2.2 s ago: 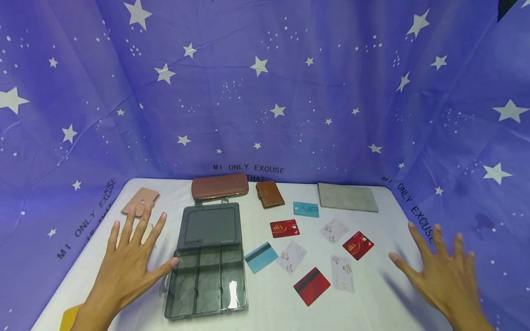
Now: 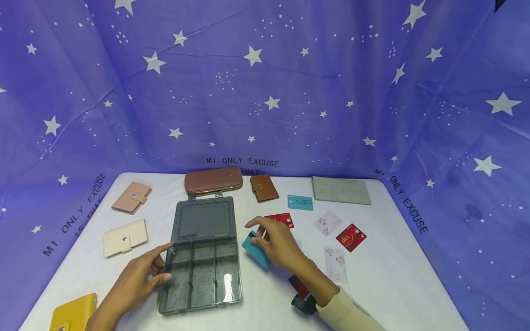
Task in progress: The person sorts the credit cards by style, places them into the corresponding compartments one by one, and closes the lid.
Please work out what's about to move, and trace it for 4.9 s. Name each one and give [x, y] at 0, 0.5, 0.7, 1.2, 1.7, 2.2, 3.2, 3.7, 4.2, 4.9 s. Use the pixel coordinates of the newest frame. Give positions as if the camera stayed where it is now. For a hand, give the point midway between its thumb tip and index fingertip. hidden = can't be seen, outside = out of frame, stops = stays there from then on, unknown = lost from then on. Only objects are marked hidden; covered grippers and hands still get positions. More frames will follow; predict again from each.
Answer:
blue card with magnetic stripe: [257, 250] [228, 274] [228, 282] stops
red VIP card: [280, 221] [280, 221] [280, 221] [280, 221] [277, 221] [272, 226] [207, 276] [203, 286] stops
right hand: [259, 238] [241, 258] [238, 267] [247, 247] [280, 220] [279, 221] [222, 262] [217, 273] [267, 252] [305, 251]

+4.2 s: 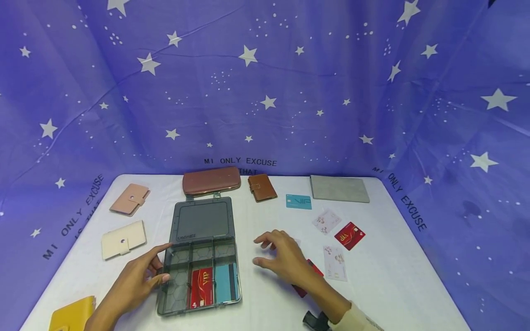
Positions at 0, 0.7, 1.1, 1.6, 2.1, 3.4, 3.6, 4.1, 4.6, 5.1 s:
pale pink floral card: [296, 243] [287, 249] [280, 252] [241, 240] [191, 273] [176, 291] stops
pale pink floral card: [326, 221] [326, 221] [326, 221] [326, 221] [326, 221] [326, 221] [326, 221] [325, 223] [307, 228] [256, 246]
right hand: [265, 252] [303, 250] [296, 242] [256, 228] [205, 258] [294, 220] [315, 218] [335, 223] [317, 219] [266, 233]

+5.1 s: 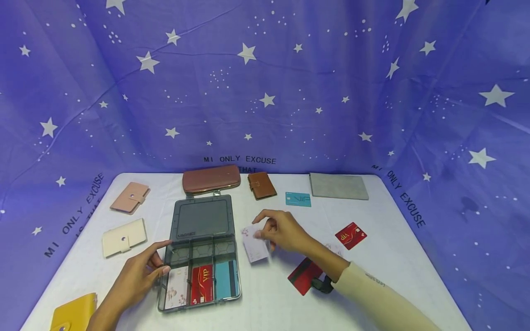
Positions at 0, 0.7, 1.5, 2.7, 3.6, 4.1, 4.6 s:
pale pink floral card: [255, 243] [187, 272] [177, 287] stops
blue VIP card: [298, 199] [298, 199] [298, 199] [292, 209] [234, 257] [227, 279] [227, 280]
right hand: [266, 230] [201, 258] [234, 231] [300, 206] [248, 243] [238, 265] [269, 275]

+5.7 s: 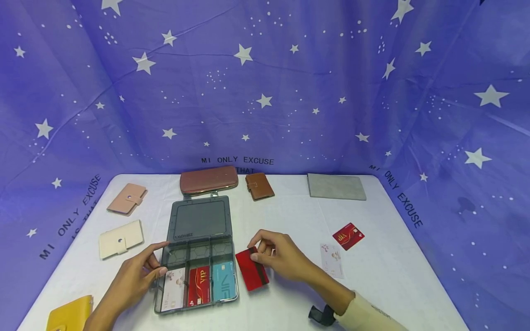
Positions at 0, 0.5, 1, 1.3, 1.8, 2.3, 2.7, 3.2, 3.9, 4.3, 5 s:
red card with magnetic stripe: [252, 268] [201, 277] [197, 287] stops
pale pink floral card: [331, 260] [331, 260] [331, 260] [331, 260] [330, 259] [314, 265] [266, 265] [193, 278] [174, 288] stops
right hand: [261, 254] [217, 261] [207, 282] [243, 269] [333, 258] [327, 259] [278, 253] [207, 264] [233, 256] [306, 249] [353, 241]

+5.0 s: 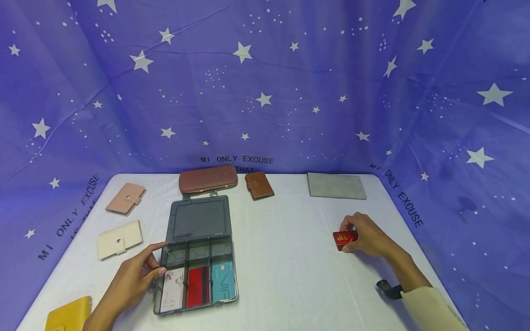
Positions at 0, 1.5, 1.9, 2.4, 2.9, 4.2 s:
gray translucent compartment box with lid: [198, 253] [197, 254] [197, 253] [198, 251] [200, 254] [206, 262]
red VIP card: [346, 240] [198, 287] [200, 285] [200, 285] [200, 285] hidden
left hand: [179, 257] [178, 257] [176, 261] [176, 270] [178, 256] [203, 274]
right hand: [353, 241] [214, 261] [239, 217] [240, 211] [246, 216] [231, 274]

